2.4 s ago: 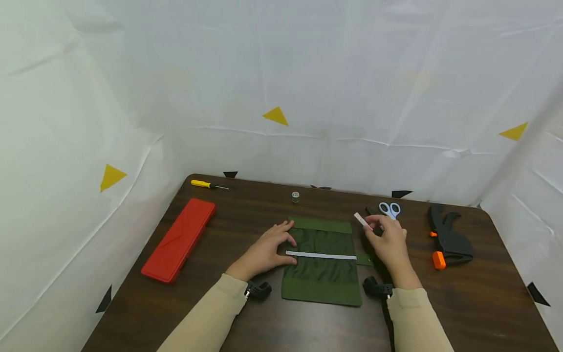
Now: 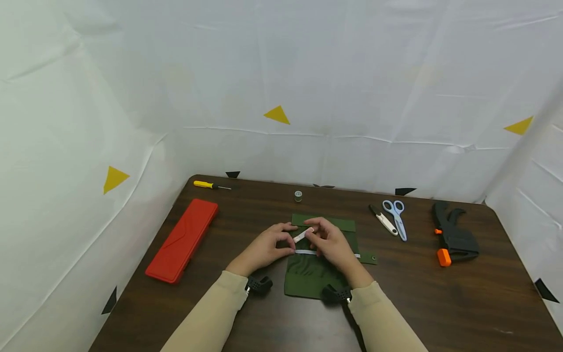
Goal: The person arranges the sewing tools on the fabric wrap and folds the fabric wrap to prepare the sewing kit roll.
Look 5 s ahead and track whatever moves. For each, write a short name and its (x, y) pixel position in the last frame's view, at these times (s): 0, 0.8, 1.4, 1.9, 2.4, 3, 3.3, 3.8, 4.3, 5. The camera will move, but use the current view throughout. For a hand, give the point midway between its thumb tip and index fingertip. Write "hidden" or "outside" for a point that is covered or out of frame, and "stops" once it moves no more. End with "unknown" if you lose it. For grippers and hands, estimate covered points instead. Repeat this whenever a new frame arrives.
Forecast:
flat pale pink stick: (303, 235) (302, 239) (300, 243) (299, 247) stops
right hand: (306, 227) (305, 230) (303, 234) (301, 236) (300, 236) (300, 236) (303, 233) (303, 221) (301, 200) (301, 197)

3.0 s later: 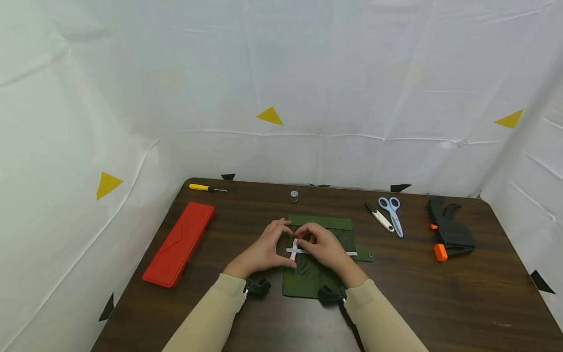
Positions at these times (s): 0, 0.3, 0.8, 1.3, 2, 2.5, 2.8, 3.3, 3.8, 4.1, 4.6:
small green thread spool: (294, 196) (294, 196) (294, 196) (294, 196) (301, 199) (308, 201) (309, 201) (303, 207) (309, 229) stops
right hand: (297, 236) (300, 232) (299, 221) (297, 200) (297, 197) (304, 196) (305, 197) (304, 202) (311, 224) (311, 230) (311, 229)

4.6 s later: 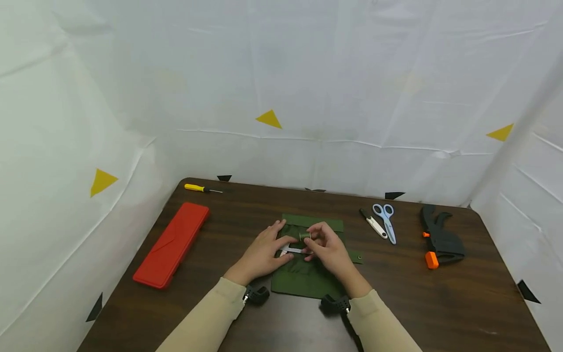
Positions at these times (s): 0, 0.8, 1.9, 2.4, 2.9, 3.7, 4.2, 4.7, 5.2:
right hand: (306, 234) (303, 235) (301, 242) stops

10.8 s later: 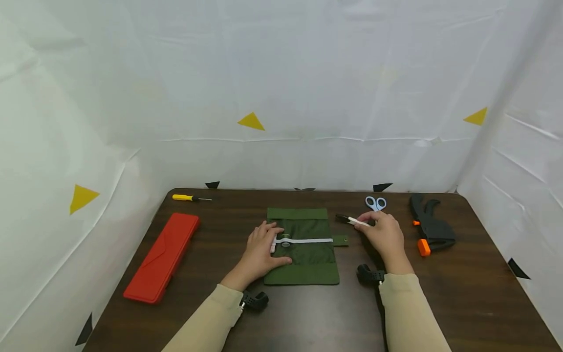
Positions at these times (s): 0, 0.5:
white and black thread snips: (354, 221) (351, 209)
right hand: (357, 221) (351, 210)

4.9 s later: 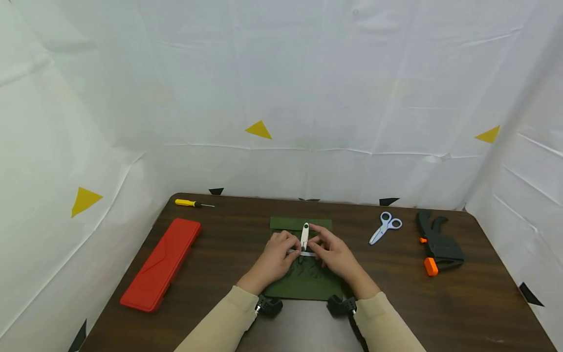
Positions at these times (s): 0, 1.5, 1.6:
right hand: (310, 230) (306, 245) (305, 245)

